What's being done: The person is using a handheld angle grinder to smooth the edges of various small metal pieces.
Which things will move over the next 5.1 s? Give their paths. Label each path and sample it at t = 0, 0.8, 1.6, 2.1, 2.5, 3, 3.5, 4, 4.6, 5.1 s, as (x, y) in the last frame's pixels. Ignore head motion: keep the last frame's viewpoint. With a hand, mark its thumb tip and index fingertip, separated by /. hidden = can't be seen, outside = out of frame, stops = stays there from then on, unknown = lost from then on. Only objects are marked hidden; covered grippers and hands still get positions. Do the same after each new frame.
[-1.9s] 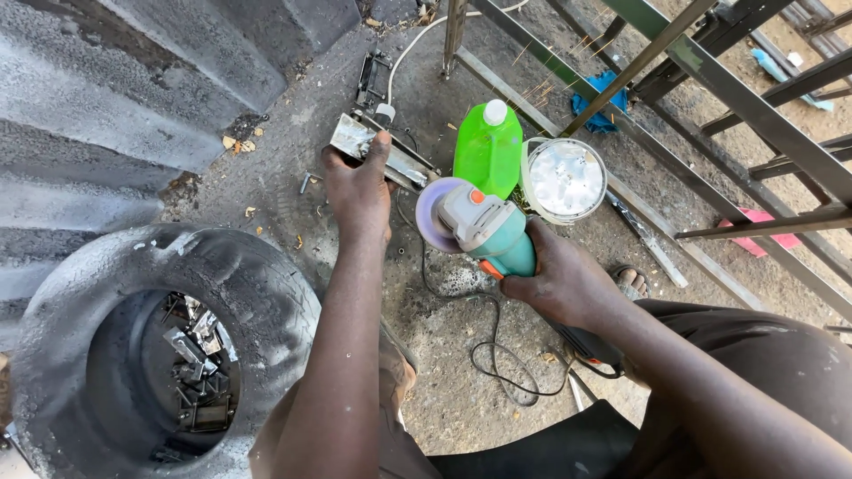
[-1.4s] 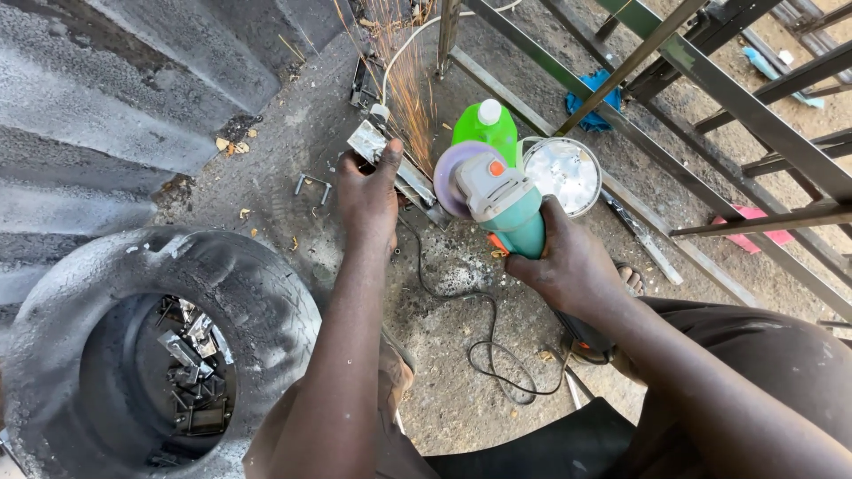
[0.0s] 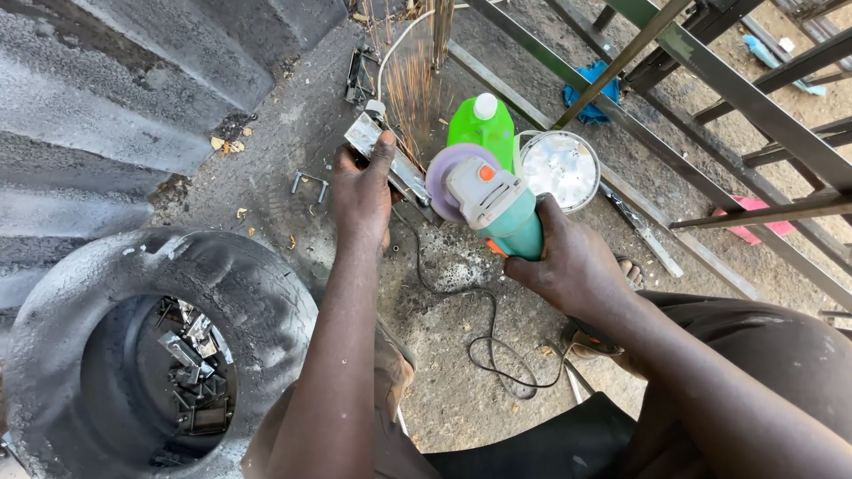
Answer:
teal angle grinder: (506, 217) (503, 223) (505, 215) (500, 219) (497, 220) (498, 217) (497, 224) (497, 223) (498, 224) (491, 232)
rectangular metal bracket with bolts: (391, 161) (370, 153) (380, 152) (377, 152) (359, 148) (372, 146) (364, 151) (377, 156) (346, 154) (349, 157)
left hand: (385, 132)/(341, 156) (348, 121)/(333, 135) (366, 128)/(343, 142) (363, 121)/(326, 138) (326, 126)/(306, 148) (361, 118)/(344, 127) (347, 119)/(336, 127) (364, 126)/(350, 136) (302, 135)/(290, 159) (309, 136)/(311, 156)

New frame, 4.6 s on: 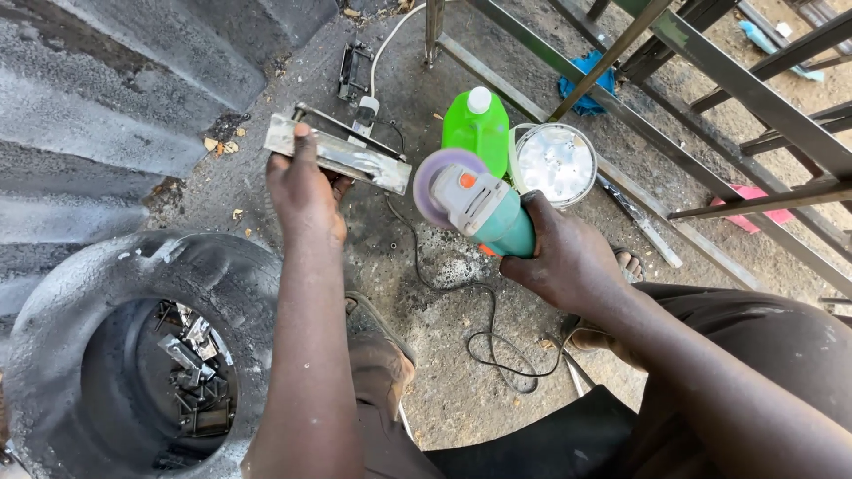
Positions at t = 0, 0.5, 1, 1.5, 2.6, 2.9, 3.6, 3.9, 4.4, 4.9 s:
teal angle grinder: (494, 218) (487, 227) (523, 187) (510, 203) (494, 228) (501, 224) (505, 216) stops
rectangular metal bracket with bolts: (339, 152) (343, 154) (340, 155) (337, 180) (319, 172) (329, 163) (322, 158) (324, 160) (321, 158) (345, 169)
left hand: (293, 133)/(283, 158) (300, 134)/(304, 154) (285, 133)/(301, 134) (323, 107)/(297, 149) (269, 111)/(285, 129) (276, 103)/(291, 132) (281, 99)/(288, 123) (277, 104)/(281, 122) (220, 112)/(258, 90) (278, 108)/(315, 97)
right hand: (504, 264)/(520, 216) (502, 270)/(515, 217) (514, 238)/(539, 194) (510, 253)/(532, 206) (493, 279)/(498, 226) (494, 284)/(495, 224) (497, 283)/(497, 226) (491, 283)/(494, 227) (490, 275)/(494, 218) (499, 272)/(498, 220)

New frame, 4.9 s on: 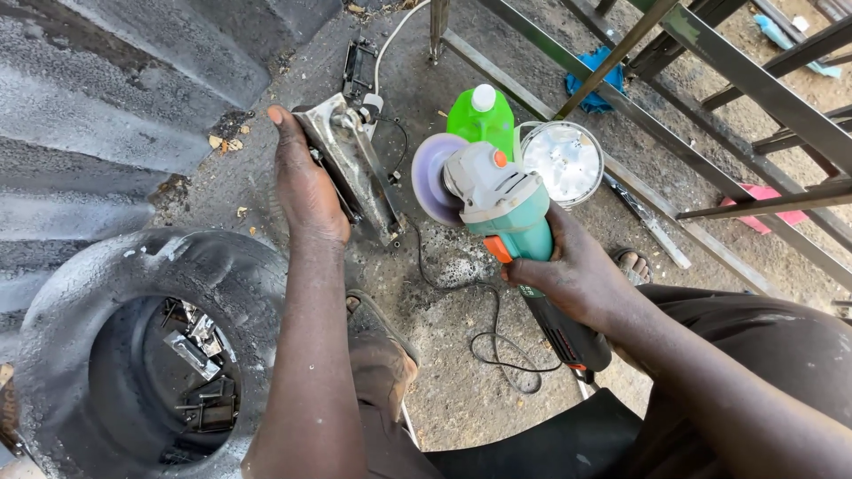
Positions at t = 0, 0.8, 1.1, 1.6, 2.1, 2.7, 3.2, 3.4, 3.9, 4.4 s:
teal angle grinder: (513, 216) (522, 229) (525, 227) (526, 220) (530, 230) (519, 239) (518, 228) (528, 217) (507, 221) (499, 232)
rectangular metal bracket with bolts: (350, 168) (386, 184) (386, 185) (393, 184) (395, 188) (391, 192) (367, 164) (361, 167) (363, 158) (380, 155)
left hand: (283, 106)/(320, 94) (365, 126)/(388, 157) (345, 127)/(372, 136) (367, 122)/(390, 128) (344, 120)/(382, 158) (342, 117)/(373, 130) (296, 108)/(336, 111) (325, 125)/(329, 139) (339, 131)/(310, 153) (373, 118)/(351, 138)
right hand: (507, 273)/(506, 219) (516, 278)/(499, 236) (523, 281)/(505, 231) (526, 274)/(514, 220) (525, 266)/(500, 245) (513, 281)/(494, 243) (511, 267)/(502, 239) (519, 256)/(515, 232) (500, 273)/(508, 226) (495, 281)/(519, 235)

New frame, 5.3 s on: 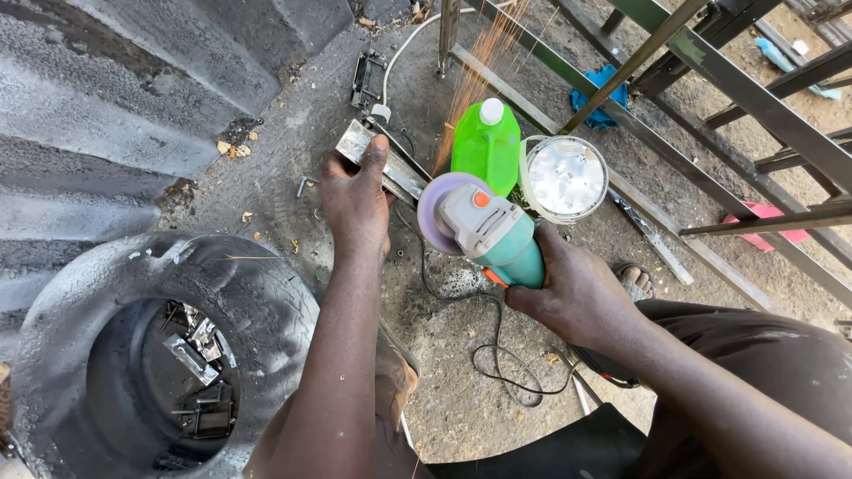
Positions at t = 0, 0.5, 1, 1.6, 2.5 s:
teal angle grinder: (506, 246) (541, 214) (564, 211) (552, 203) (509, 234)
rectangular metal bracket with bolts: (390, 165) (369, 164) (354, 163) (296, 170) (183, 323)
left hand: (384, 132)/(361, 152) (336, 137)/(328, 143) (306, 157)/(323, 150) (275, 130)/(270, 143) (176, 318)/(190, 317)
right hand: (508, 297)/(523, 250) (527, 258)/(539, 206) (541, 234)/(551, 211) (543, 229)/(530, 225) (502, 261)/(504, 244)

